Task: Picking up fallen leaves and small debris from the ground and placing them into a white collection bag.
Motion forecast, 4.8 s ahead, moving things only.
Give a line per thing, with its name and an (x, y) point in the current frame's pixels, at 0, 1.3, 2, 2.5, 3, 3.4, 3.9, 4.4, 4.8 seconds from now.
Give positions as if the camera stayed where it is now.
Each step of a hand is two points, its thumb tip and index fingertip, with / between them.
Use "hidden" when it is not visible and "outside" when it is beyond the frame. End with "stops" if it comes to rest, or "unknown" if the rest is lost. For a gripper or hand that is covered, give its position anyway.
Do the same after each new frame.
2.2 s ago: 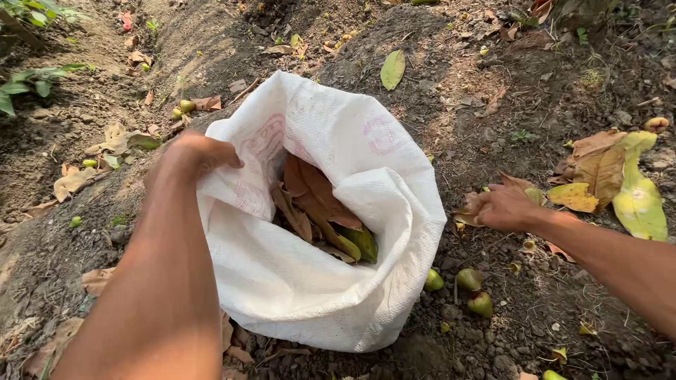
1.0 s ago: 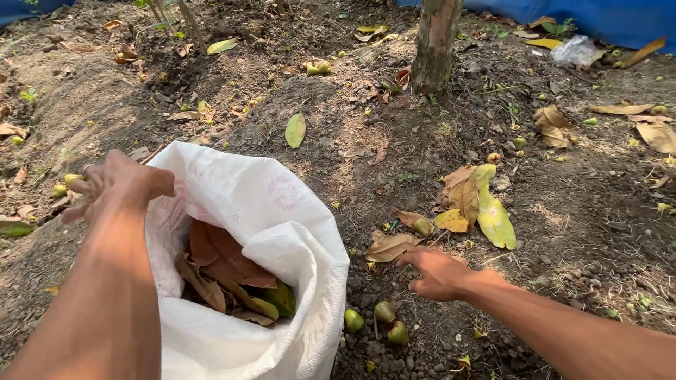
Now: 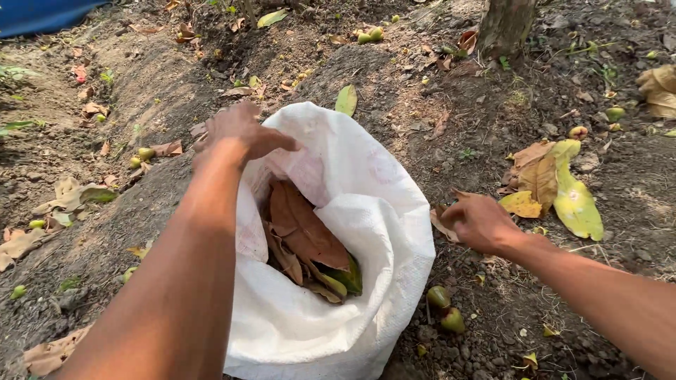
white woven sack: (322, 248) (302, 253) (311, 242) (315, 241) (320, 242) (310, 241) (310, 245) (307, 244) (315, 241)
pale tan dry leaf: (444, 224) (297, 234) stops
small brown dry leaf: hidden hidden (442, 217) (442, 223) (465, 177) (437, 143) (363, 157) (321, 228) (321, 228)
left hand: (297, 148)/(258, 124) (197, 194)/(184, 192) (221, 180)/(208, 174) (243, 173)/(212, 168) (230, 159)/(212, 158) (227, 166)/(219, 166) (232, 202)/(226, 192) (206, 177)/(201, 163) (228, 167)/(220, 160)
right hand: (460, 224)/(442, 225) (361, 203)/(363, 190) (440, 247)/(432, 228) (444, 247)/(444, 239) (483, 181)/(476, 177) (460, 150)/(452, 144) (379, 161)/(372, 159) (328, 231)/(307, 205) (386, 174)/(376, 156)

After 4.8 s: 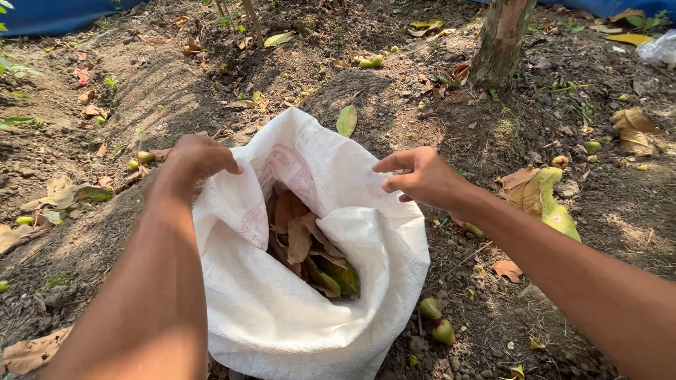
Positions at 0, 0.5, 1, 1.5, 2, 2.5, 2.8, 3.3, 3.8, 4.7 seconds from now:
large yellow-green leaf: (560, 218) (554, 213) (551, 213) (516, 178) (483, 132) (449, 139) (422, 141) (359, 173) (311, 181) (292, 232)
left hand: (233, 174)/(224, 167) (259, 179)/(250, 172) (255, 183)/(245, 176) (235, 196)/(227, 185) (232, 192)/(217, 186) (239, 185)/(225, 179) (226, 180)/(215, 160) (241, 182)/(232, 167) (243, 184)/(232, 165) (246, 186)/(239, 174)
right hand: (385, 188)/(376, 172) (527, 250)/(523, 237) (542, 251)/(557, 260) (571, 170)/(571, 173) (539, 113)/(549, 111) (499, 115)/(511, 107) (472, 113)/(482, 107) (400, 136)/(404, 137) (349, 177)/(345, 173) (343, 253)/(315, 244)

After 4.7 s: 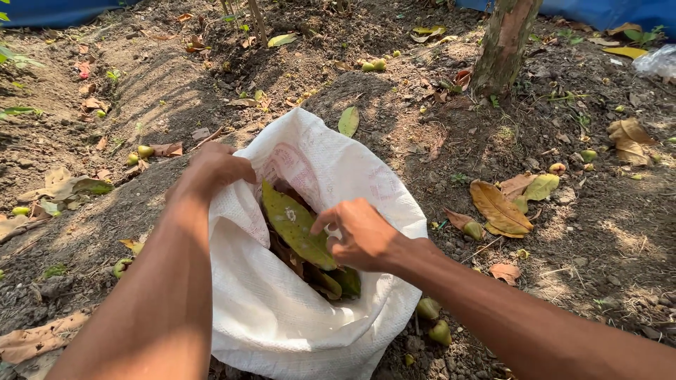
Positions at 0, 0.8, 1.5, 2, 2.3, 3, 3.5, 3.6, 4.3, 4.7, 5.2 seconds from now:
white woven sack: (315, 253) (320, 258) (333, 244) (332, 234) (337, 233) (333, 232) (339, 238) (340, 242) (331, 251) stops
large yellow-green leaf: (298, 225) (359, 204) stops
large orange-brown leaf: (500, 208) (500, 208) (500, 208) (500, 208) (500, 208) (500, 208) (519, 186) (526, 174) (321, 194) (310, 220) (313, 220)
left hand: (251, 180)/(244, 168) (236, 186)/(232, 155) (241, 166)/(235, 164) (244, 188)/(221, 173) (260, 133)/(243, 146) (263, 145)/(245, 145) (294, 153)/(277, 138) (294, 142)/(265, 141) (284, 144)/(250, 148) (278, 145)/(252, 153) (271, 154)/(248, 143)
right hand: (345, 249)/(317, 240) (403, 224)/(407, 202) (396, 229)/(454, 184) (419, 184)/(430, 141) (428, 190)/(438, 169) (513, 210)/(524, 225) (564, 191)/(569, 195) (569, 185)/(575, 187) (364, 191)/(368, 176) (344, 231)/(355, 225) (363, 221)/(371, 199)

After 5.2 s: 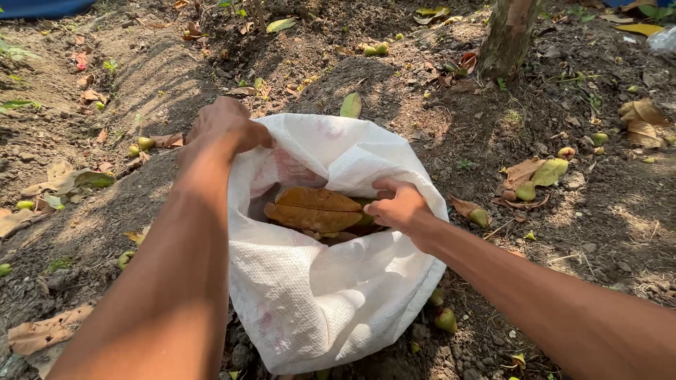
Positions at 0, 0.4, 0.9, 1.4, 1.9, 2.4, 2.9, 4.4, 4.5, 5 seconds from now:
white woven sack: (333, 243) (344, 237) (341, 236) (334, 231) (337, 228) (340, 229) (339, 234) (326, 234) (327, 232) (338, 225)
reddish-brown dry leaf: (463, 207) hidden hidden hidden hidden (456, 214) (460, 208) (387, 157) stops
left hand: (270, 143)/(247, 132) (311, 129)/(272, 111) (286, 121)/(260, 126) (265, 130)/(242, 143) (267, 128)/(242, 140) (273, 137)/(247, 148) (274, 142)/(249, 150) (276, 141)/(247, 150) (276, 139)/(247, 147) (299, 121)/(267, 123)
right hand: (366, 210)/(374, 188) (416, 185)/(429, 159) (426, 233)/(433, 204) (441, 183)/(442, 188) (453, 232)/(453, 213) (462, 242)/(453, 236) (471, 220)/(466, 211) (476, 199)/(474, 199) (464, 194)/(468, 201) (409, 233)/(422, 237)

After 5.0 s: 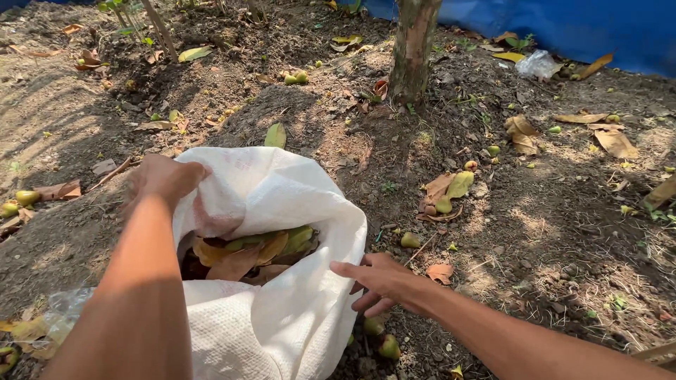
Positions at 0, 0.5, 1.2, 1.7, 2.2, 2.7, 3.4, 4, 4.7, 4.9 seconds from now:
white woven sack: (266, 269) (306, 217) (319, 209) (321, 214) (324, 226) (331, 221) (322, 227) (323, 215) (326, 222) (327, 222)
light brown dry leaf: (438, 187) (438, 187) (438, 187) (438, 187) (438, 187) (448, 189) (437, 205) (445, 194) (410, 138) (395, 129)
small yellow-green leaf: (459, 185) (459, 185) (459, 185) (459, 185) (459, 185) (468, 187) (454, 200) (447, 177) (432, 135) (413, 126)
left hand: (208, 164)/(171, 169) (255, 103)/(198, 100) (274, 100)/(238, 107) (293, 136)/(274, 125) (278, 150)/(255, 143) (270, 147)/(247, 144) (271, 152)/(254, 151) (281, 161)/(277, 131) (270, 183)/(276, 160) (274, 175)/(269, 154)
right hand: (339, 266)/(354, 265) (375, 207)/(375, 210) (402, 189)/(405, 196) (386, 195)/(387, 204) (444, 201)/(455, 192) (433, 209)/(442, 197) (429, 238)/(439, 224) (451, 206)/(450, 207) (418, 154)/(427, 149) (405, 146)/(413, 139)

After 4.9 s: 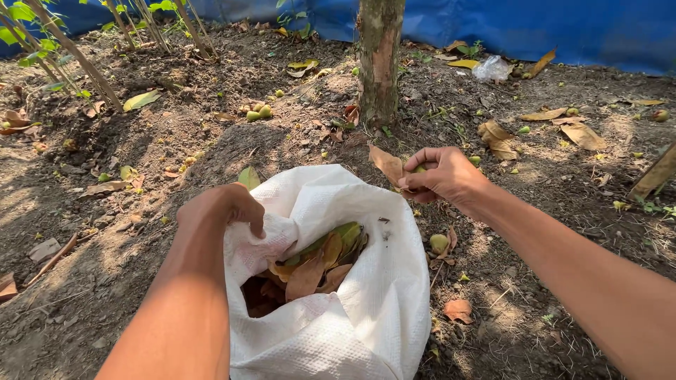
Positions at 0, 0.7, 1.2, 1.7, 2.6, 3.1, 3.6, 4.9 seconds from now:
white woven sack: (327, 278) (326, 272) (324, 277) (321, 274) (360, 252) (368, 263) (313, 183) (341, 193)
light brown dry leaf: (388, 166) (284, 255) (274, 265) (274, 265) (274, 265) (274, 265) hidden hidden
small yellow-green leaf: (419, 170) (329, 243) (332, 141) (313, 249) (313, 249) (313, 249) (313, 249) hidden
left hand: (259, 237)/(248, 210) (257, 172)/(244, 171) (258, 176)/(239, 177) (241, 166)/(227, 170) (267, 180)/(228, 150) (294, 217)/(289, 227) (182, 125)/(193, 111) (199, 167)/(195, 180)
right hand: (403, 182)/(408, 173) (327, 261)/(324, 250) (363, 126)/(373, 143) (358, 214)/(363, 210) (419, 207)/(420, 207) (422, 207)/(409, 212) (411, 158)/(415, 152) (442, 203)/(448, 189)

